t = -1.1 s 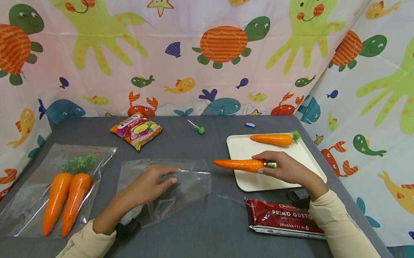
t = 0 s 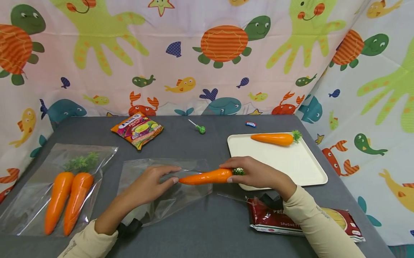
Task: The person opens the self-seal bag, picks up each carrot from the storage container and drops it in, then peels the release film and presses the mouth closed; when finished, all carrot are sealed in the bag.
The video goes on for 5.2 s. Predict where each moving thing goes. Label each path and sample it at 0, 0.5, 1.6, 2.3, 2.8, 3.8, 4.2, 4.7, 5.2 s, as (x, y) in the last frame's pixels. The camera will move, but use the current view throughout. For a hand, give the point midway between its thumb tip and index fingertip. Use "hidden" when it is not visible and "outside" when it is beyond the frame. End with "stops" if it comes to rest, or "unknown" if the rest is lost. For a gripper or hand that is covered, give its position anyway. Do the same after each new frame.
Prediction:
orange toy carrot: (211, 177) (200, 182) (186, 193) (187, 198) stops
right hand: (224, 174) (212, 179) (199, 188) (208, 180) (233, 164) (267, 138) (282, 130) (288, 132) (284, 138)

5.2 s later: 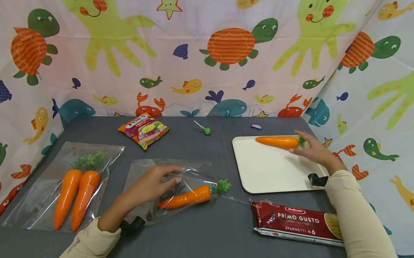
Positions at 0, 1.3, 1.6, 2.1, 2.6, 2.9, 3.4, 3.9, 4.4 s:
orange toy carrot: (281, 142) (268, 146) (265, 148) (257, 154) (254, 161) (253, 165) (248, 170) (238, 172) (229, 178)
right hand: (291, 140) (280, 146) (278, 146) (270, 152) (267, 159) (267, 161) (261, 165) (252, 168) (242, 171)

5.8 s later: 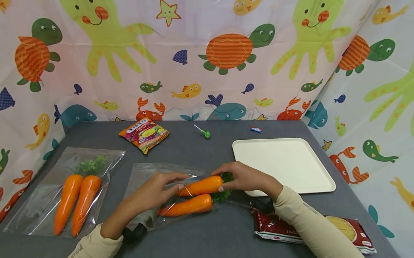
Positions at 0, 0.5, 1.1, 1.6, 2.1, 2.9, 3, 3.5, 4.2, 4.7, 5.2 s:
orange toy carrot: (204, 186) (197, 185) (193, 187) (190, 189) stops
left hand: (189, 181) (189, 181) (188, 181) (190, 182) (190, 183) (191, 186) (192, 186) (193, 184) (194, 181) (196, 182) (200, 169)
right hand: (216, 182) (208, 181) (204, 184) (209, 179) (220, 203) (212, 212) (213, 211) (214, 211) (214, 210) stops

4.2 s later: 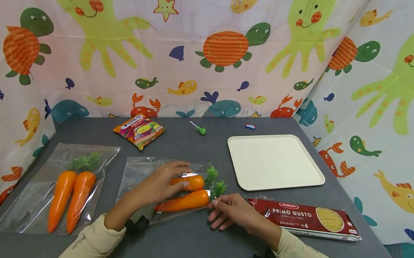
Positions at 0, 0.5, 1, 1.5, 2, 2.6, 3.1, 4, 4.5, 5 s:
orange toy carrot: (188, 201) (188, 201) (188, 201) (188, 201) (188, 199) (190, 188) (194, 178) (209, 170) (213, 174) (218, 173)
orange toy carrot: (188, 183) (188, 183) (188, 183) (188, 183) (184, 181) (180, 175) (180, 168) (190, 168) (196, 172) (201, 176)
clear self-seal plastic bag: (166, 191) (165, 190) (167, 192) (168, 192) (169, 193) (174, 183) (181, 173) (195, 164) (203, 163) (208, 160)
left hand: (192, 177) (194, 177) (198, 165) (203, 158) (202, 157) (190, 141) (180, 130) (175, 131) (173, 133) (180, 139)
right hand: (211, 205) (212, 203) (212, 202) (213, 201) (214, 200) (219, 185) (226, 165) (242, 147) (250, 140) (249, 133)

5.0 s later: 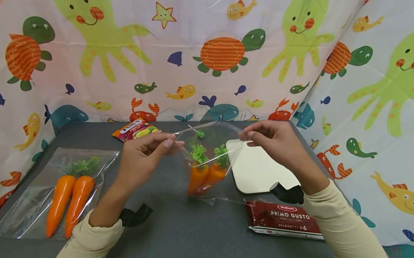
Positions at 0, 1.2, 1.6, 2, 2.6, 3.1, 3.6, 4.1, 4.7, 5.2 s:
orange toy carrot: (215, 175) (215, 173) (224, 170) (224, 176) (225, 177) (221, 176) (201, 173) (201, 193) (206, 193) (207, 194)
orange toy carrot: (197, 177) (198, 175) (208, 173) (206, 178) (210, 176) (205, 177) (185, 177) (184, 183) (188, 187) (188, 188)
clear self-seal plastic bag: (206, 162) (202, 159) (206, 158) (204, 160) (203, 166) (200, 162) (196, 159) (197, 174) (201, 172) (201, 173)
left hand: (177, 142) (174, 142) (167, 141) (166, 141) (170, 148) (167, 146) (160, 142) (175, 142) (195, 143) (197, 144)
right hand: (246, 135) (233, 139) (242, 136) (241, 141) (242, 144) (239, 145) (239, 142) (243, 143) (217, 145) (208, 145)

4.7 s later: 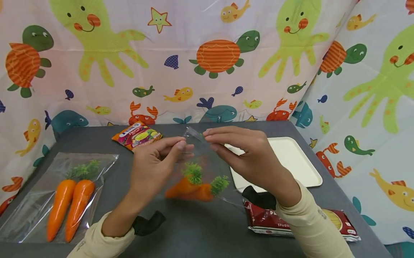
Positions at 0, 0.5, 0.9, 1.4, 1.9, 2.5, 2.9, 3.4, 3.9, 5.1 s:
right hand: (211, 145) (202, 145) (202, 144) (204, 145) (201, 145) (203, 142) (201, 145) (202, 143) (202, 143) (202, 139)

